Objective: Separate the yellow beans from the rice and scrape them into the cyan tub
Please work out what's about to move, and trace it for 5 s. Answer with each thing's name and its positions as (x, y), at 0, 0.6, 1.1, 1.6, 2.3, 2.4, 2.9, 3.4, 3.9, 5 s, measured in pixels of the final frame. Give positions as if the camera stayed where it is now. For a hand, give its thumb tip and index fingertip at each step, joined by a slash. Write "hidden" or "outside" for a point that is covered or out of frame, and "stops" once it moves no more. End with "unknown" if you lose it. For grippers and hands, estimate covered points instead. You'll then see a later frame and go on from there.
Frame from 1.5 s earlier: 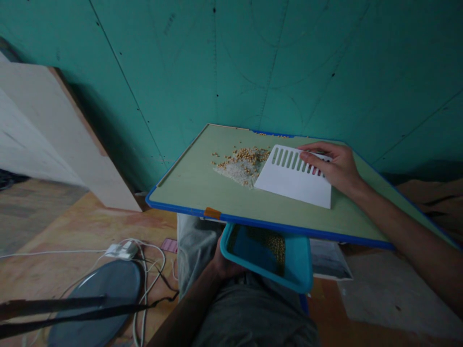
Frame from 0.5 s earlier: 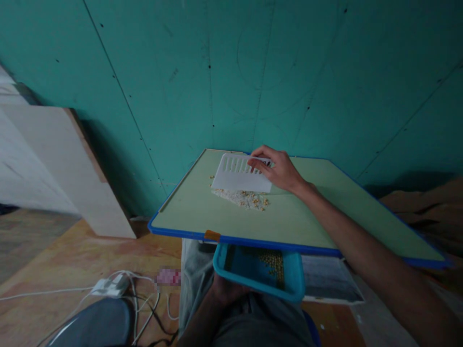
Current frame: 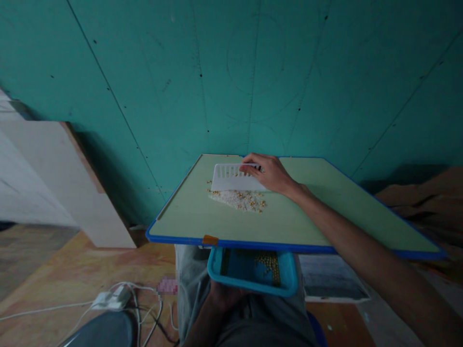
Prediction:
white slotted plastic scraper: (239, 178) (240, 185) (241, 188) (240, 191) (238, 196) (237, 198) (231, 212) (228, 219) (244, 182) (270, 182)
left hand: (223, 252)/(250, 248) (224, 257)/(245, 256) (222, 255)/(244, 257) (224, 255)/(244, 256) (223, 254)/(244, 254) (222, 256)/(243, 255) (221, 254)/(241, 251) (219, 256)/(237, 251) (220, 254)/(239, 252) (228, 266)/(234, 267)
right hand: (240, 169)/(241, 168) (240, 170)/(240, 169) (239, 172)/(240, 172) (238, 174)/(239, 174) (235, 179)/(237, 179) (234, 181)/(236, 180) (229, 192)/(231, 190) (224, 197)/(228, 197) (245, 162)/(246, 163) (264, 163)/(263, 164)

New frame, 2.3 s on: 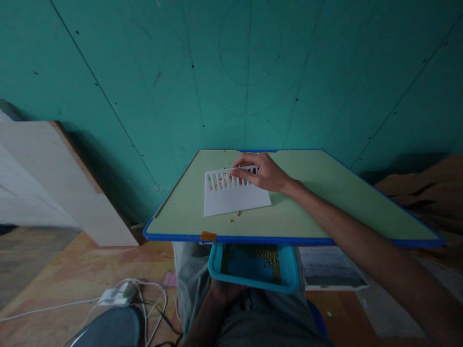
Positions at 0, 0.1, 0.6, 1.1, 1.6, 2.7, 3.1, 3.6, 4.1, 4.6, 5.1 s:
white slotted plastic scraper: (235, 192) (234, 194) (228, 208) (226, 215) (241, 177) (268, 176) (266, 180) (267, 181) (267, 183) (266, 184) (264, 187)
left hand: (222, 250)/(243, 249) (222, 251)/(243, 250) (221, 249)/(241, 246) (219, 251)/(237, 246) (220, 249)/(239, 247) (228, 261)/(235, 262) (231, 262)/(234, 267) (229, 263)/(233, 266) (228, 263)/(234, 268) (225, 262)/(234, 261) unknown
right hand: (231, 175)/(233, 174) (230, 176)/(232, 175) (226, 187)/(228, 186) (221, 193)/(225, 193) (241, 157)/(243, 158) (261, 157)/(261, 158) (258, 159)/(257, 161) (258, 159)/(258, 161) (258, 160)/(258, 162) (257, 162)/(257, 163) (255, 164)/(255, 165)

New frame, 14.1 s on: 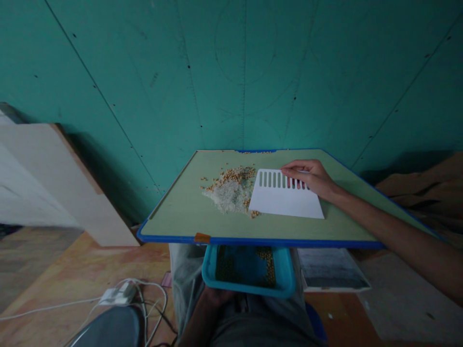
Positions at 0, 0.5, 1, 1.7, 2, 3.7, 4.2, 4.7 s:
white slotted plastic scraper: (286, 195) (285, 195) (281, 200) (277, 212) (277, 212) (288, 180) (282, 183) (279, 184)
cyan plastic tub: (248, 269) (248, 269) (249, 270) (256, 274) (254, 272) hidden hidden (251, 268)
right hand: (280, 171)/(280, 173) (280, 173)/(279, 173) (277, 177)/(275, 177) (271, 186)/(268, 188) (272, 186)/(268, 187) (292, 158)/(291, 160) (286, 161)/(285, 163) (284, 163)/(282, 165)

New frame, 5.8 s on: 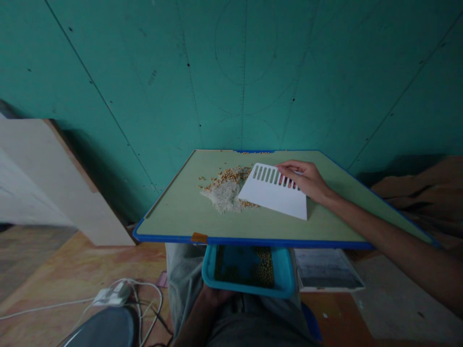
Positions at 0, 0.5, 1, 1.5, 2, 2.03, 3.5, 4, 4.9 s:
white slotted plastic scraper: (276, 191) (275, 189) (275, 190) (274, 192) (274, 195) (274, 195) (276, 199) (276, 201) (278, 203)
small cluster of yellow beans: (247, 203) (248, 205) (248, 205) (249, 208) (250, 212) (250, 213) (251, 222) (252, 225) (255, 230)
left hand: (221, 257)/(231, 262) (226, 259)/(233, 263) (228, 258)/(229, 262) (228, 261)/(230, 264) (227, 257)/(233, 263) (226, 257)/(233, 263) (221, 249)/(239, 253) stops
right hand: (277, 169)/(275, 171) (279, 166)/(276, 168) (278, 167)/(276, 169) (275, 170)/(274, 172) (275, 171)/(273, 174) (275, 171)/(272, 173) (274, 175)/(271, 176) (274, 177)/(271, 178) (275, 179)/(272, 180)

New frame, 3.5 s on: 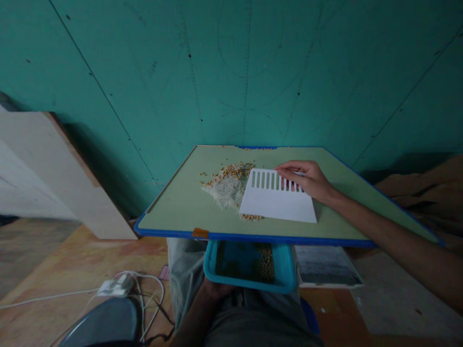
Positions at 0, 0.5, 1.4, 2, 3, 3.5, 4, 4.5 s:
white slotted plastic scraper: (278, 196) (279, 198) (280, 200) (281, 201) (282, 203) stops
small cluster of yellow beans: (252, 218) (253, 221) (256, 226) (256, 227) (257, 232) stops

